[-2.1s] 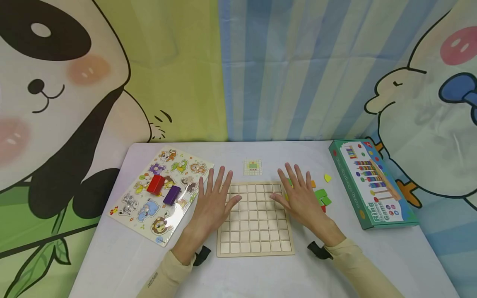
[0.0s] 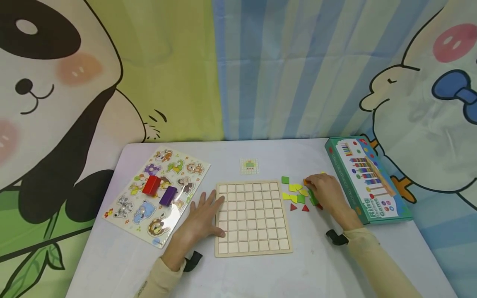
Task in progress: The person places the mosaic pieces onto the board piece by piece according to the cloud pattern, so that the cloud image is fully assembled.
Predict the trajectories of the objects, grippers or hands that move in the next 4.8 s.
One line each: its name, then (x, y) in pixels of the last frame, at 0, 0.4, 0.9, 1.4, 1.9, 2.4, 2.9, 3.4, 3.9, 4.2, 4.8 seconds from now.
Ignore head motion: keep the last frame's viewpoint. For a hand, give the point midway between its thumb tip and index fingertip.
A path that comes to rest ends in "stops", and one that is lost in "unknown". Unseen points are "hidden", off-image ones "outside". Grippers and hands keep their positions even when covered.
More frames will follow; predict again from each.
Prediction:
orange square tile: (306, 182) (302, 179) (267, 186) (252, 194) stops
yellow quarter-circle tile: (323, 175) (323, 175) (323, 175) (323, 175) (323, 175) (323, 175) (323, 175) hidden hidden hidden (292, 173)
right hand: (304, 183) (301, 183) (268, 190) (251, 198) (250, 199) (257, 196) (291, 181) (320, 176) (318, 176) (318, 174) (290, 175)

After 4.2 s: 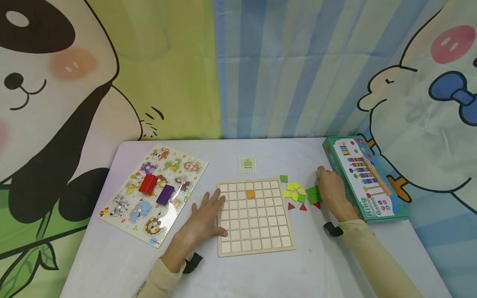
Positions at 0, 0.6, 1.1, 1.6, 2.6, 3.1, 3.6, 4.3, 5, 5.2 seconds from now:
yellow quarter-circle tile: hidden (291, 173) (263, 187) (259, 194) stops
right hand: (316, 174) (288, 174) (261, 189) (256, 195) (255, 194) (256, 195) (263, 195) (293, 187) stops

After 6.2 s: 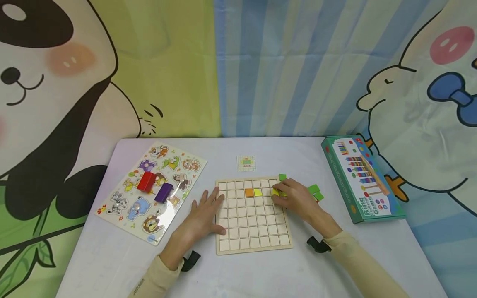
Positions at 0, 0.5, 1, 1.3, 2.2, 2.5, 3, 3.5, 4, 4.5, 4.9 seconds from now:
yellow mosaic tile: (275, 192) (268, 200) stops
right hand: (272, 194) (265, 203) (265, 205) (265, 205) (292, 189) (301, 192) (297, 192) (293, 191) (293, 191) (293, 192) (289, 193)

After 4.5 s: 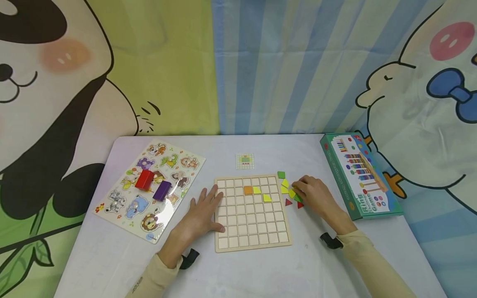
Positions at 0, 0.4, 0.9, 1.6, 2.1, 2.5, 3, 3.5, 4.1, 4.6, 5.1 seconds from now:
yellow rounded tile: (292, 187) (291, 187) (267, 207) stops
green square tile: (305, 183) (305, 183) (305, 183) (305, 183) (305, 183) (305, 183) (305, 183) (304, 181) (304, 182) (299, 179) (271, 189)
right hand: (291, 190) (288, 191) (267, 213) (268, 214) (267, 212) (268, 213) (284, 196) (301, 183) (302, 185) (298, 184) (270, 193)

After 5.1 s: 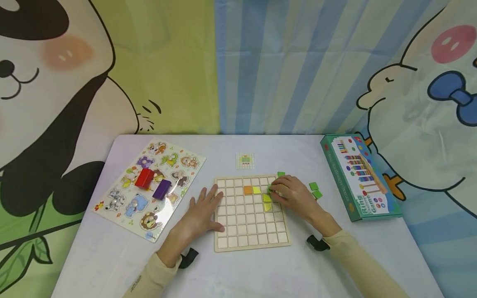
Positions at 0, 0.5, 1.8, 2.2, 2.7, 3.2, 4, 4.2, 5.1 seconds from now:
green square tile: (271, 190) (258, 198) stops
green square tile: (281, 174) (281, 174) hidden (281, 175) (281, 175) (281, 175) (271, 182) (264, 193) (258, 206)
right hand: (270, 194) (257, 203) (273, 186) (282, 178) (279, 178) (280, 179) (271, 188) (264, 198) (257, 213)

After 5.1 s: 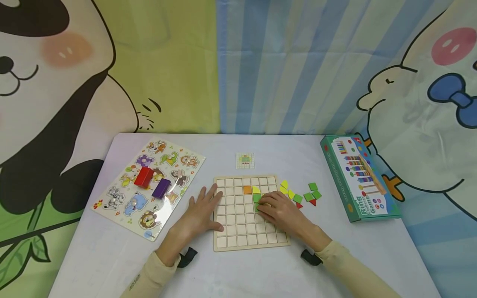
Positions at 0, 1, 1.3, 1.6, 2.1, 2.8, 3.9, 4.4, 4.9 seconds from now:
green square tile: (313, 186) (313, 186) (313, 186) (313, 186) (313, 186) (312, 187) (293, 179) (260, 189) (248, 198)
right hand: (256, 213) (258, 213) (260, 211) (275, 199) (303, 186) (312, 189) (292, 186) (261, 195) (248, 202)

